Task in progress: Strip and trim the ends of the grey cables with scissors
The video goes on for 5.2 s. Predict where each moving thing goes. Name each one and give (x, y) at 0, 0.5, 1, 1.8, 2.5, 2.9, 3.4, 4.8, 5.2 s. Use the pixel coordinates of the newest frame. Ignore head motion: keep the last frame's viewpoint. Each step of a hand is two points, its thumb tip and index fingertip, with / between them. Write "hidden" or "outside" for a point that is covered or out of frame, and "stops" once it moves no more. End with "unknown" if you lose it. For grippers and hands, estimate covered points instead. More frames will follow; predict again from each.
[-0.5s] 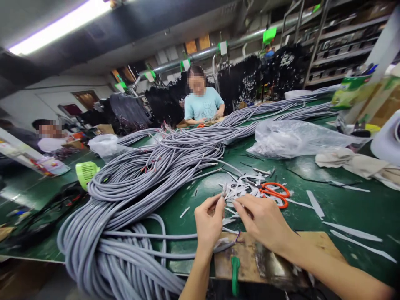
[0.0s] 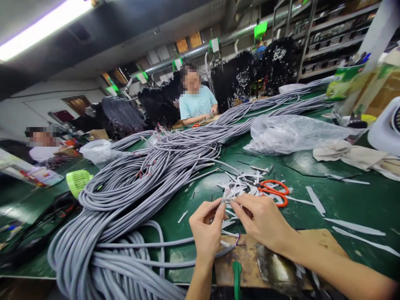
grey cable: (223, 203) (225, 205) (224, 206) (223, 210) (228, 211) (218, 210) (222, 208) (223, 207) (227, 213)
thin dark blade: (244, 209) (244, 210) (257, 197) (246, 207) (249, 206) hidden hidden (240, 207) (244, 199)
left hand: (226, 205)/(226, 199) (228, 208)/(229, 203) (221, 210)/(227, 206) (219, 209)/(223, 227) (230, 215)/(233, 209) (215, 212)/(223, 217) (220, 213)/(227, 217) (226, 209)/(230, 211) (227, 212)/(228, 231)
right hand: (234, 203)/(234, 211) (235, 205)/(237, 215) (242, 192)/(241, 199) (230, 205)/(232, 218) (230, 205)/(231, 210) (234, 203)/(232, 211) (231, 207)/(237, 220) (228, 206)/(224, 203) (233, 196)/(232, 201)

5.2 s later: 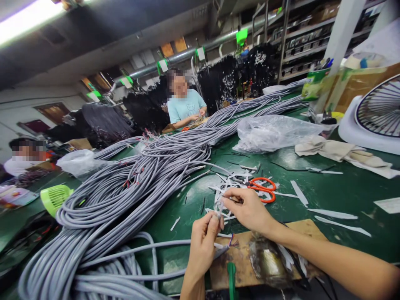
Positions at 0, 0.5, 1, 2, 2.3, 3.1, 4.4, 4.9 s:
grey cable: (218, 215) (217, 220) (214, 217) (213, 227) (213, 226) (219, 223) (190, 232) (214, 229)
thin dark blade: (234, 199) (234, 208) (232, 209) (233, 224) (233, 226) hidden (233, 212) (228, 230)
left hand: (218, 215)/(220, 233) (214, 217)/(216, 238) (212, 217)/(217, 234) (212, 218)/(221, 234) (215, 215)/(218, 228) (219, 211)/(220, 225) (191, 214)/(196, 216) (206, 210)/(211, 208)
right hand: (223, 197)/(222, 203) (213, 222)/(222, 220) (217, 211)/(220, 214) (222, 214)/(222, 218) (222, 218)/(215, 218) (228, 226)/(232, 236) (226, 209)/(221, 214) (224, 227)/(222, 237)

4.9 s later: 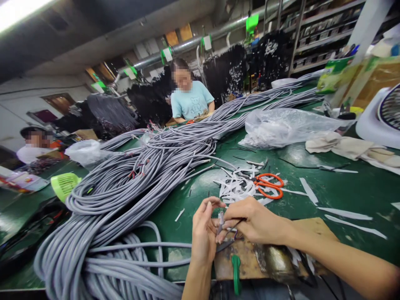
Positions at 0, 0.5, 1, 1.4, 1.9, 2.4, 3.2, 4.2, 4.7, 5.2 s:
grey cable: (220, 222) (219, 212) (222, 224) (214, 223) (227, 221) (227, 215) (235, 217) (221, 210) stops
thin dark blade: (234, 223) (236, 214) (237, 225) (240, 212) (241, 214) (245, 212) (243, 201) hidden hidden hidden
left hand: (212, 203)/(217, 201) (220, 213)/(224, 214) (222, 209)/(224, 217) (213, 221)/(215, 218) (230, 221)/(237, 225) (232, 218)/(238, 220) (234, 224)/(243, 221) (221, 213)/(225, 210) (223, 215)/(226, 211) (227, 218)/(232, 216)
right hand: (230, 220)/(228, 230) (227, 213)/(236, 226) (231, 224)/(221, 234) (232, 206)/(232, 212) (228, 212)/(237, 220) (231, 209)/(233, 219) (226, 202)/(249, 211) (234, 205)/(237, 211) (235, 206)/(240, 213) (233, 206)/(237, 209)

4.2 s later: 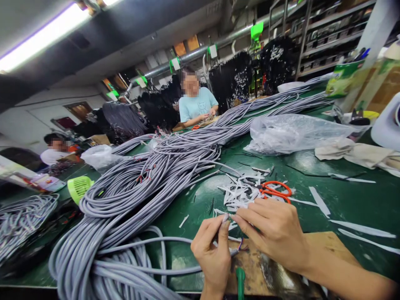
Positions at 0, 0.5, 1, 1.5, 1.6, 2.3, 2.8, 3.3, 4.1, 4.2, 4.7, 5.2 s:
grey cable: (225, 219) (226, 219) (228, 220) (238, 225) (241, 228) (230, 227) (230, 227) (228, 230) (217, 228) (222, 225) (241, 234) (239, 242)
thin dark blade: hidden hidden hidden (251, 217) (253, 217) hidden hidden (246, 234) (247, 219) (253, 222) (251, 224) hidden
left hand: (225, 223)/(229, 219) (226, 224)/(230, 221) (231, 228)/(236, 226) (236, 230)/(243, 227) (239, 232)/(247, 230) (229, 229)/(235, 245) (232, 227)/(233, 252) (225, 233)/(234, 240) (219, 233)/(218, 222) (224, 233)/(227, 227) (241, 238)/(249, 236) (236, 245)/(243, 251)
right hand: (238, 215)/(241, 222) (238, 216)/(244, 224) (237, 216)/(241, 219) (241, 216)/(243, 223) (243, 217)/(250, 228) (238, 220)/(228, 219) (247, 225)/(243, 226) (246, 228)/(238, 233) (248, 215)/(240, 219) (242, 219)/(234, 219) (246, 226)/(254, 233) (236, 217)/(233, 219)

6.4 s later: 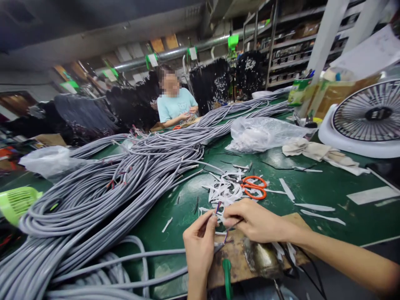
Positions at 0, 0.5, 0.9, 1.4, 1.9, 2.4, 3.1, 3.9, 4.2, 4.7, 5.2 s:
grey cable: (215, 213) (209, 208) (197, 206) (209, 215) (193, 204) (199, 209) (214, 213) (211, 206) (211, 208) (213, 210) (214, 211)
orange-handled scissors: (246, 184) (245, 183) (234, 186) (212, 231) (220, 200) (217, 204) (227, 197) (229, 201) (227, 202) (227, 203) (227, 205)
left hand: (217, 216)/(216, 210) (215, 212)/(214, 204) (201, 208)/(207, 206) (211, 220)/(215, 211) (195, 211)/(202, 210) (202, 212)/(208, 217) (219, 215)/(215, 205) (213, 209)/(212, 206) (217, 211)/(213, 209) (218, 211)/(213, 211) (214, 214)/(212, 214)
right hand: (229, 223)/(239, 230) (256, 185)/(250, 184) (232, 196)/(235, 186) (224, 220)/(219, 226) (223, 200)/(223, 195) (229, 199)/(225, 202) (216, 203)/(222, 201) (220, 207)/(220, 206) (222, 207)/(222, 208) (223, 209)/(226, 211) (227, 213)/(230, 214)

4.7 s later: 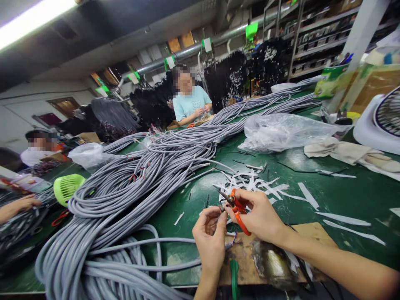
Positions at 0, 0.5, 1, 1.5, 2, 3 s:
grey cable: (222, 210) (223, 211) (219, 213) (221, 214) (217, 214) (210, 217)
orange-handled scissors: (235, 206) (235, 208) (233, 210) (236, 210) (234, 209) (232, 217)
left hand: (226, 212)/(222, 211) (223, 215)/(221, 214) (219, 216)/(218, 214) (223, 216)/(218, 217) (216, 216)/(213, 214) (208, 224)/(210, 237)
right hand: (232, 210)/(235, 212) (236, 215)/(239, 216) (238, 215)/(239, 217) (234, 214)/(236, 215) (235, 213)/(236, 215) (235, 218)/(236, 218)

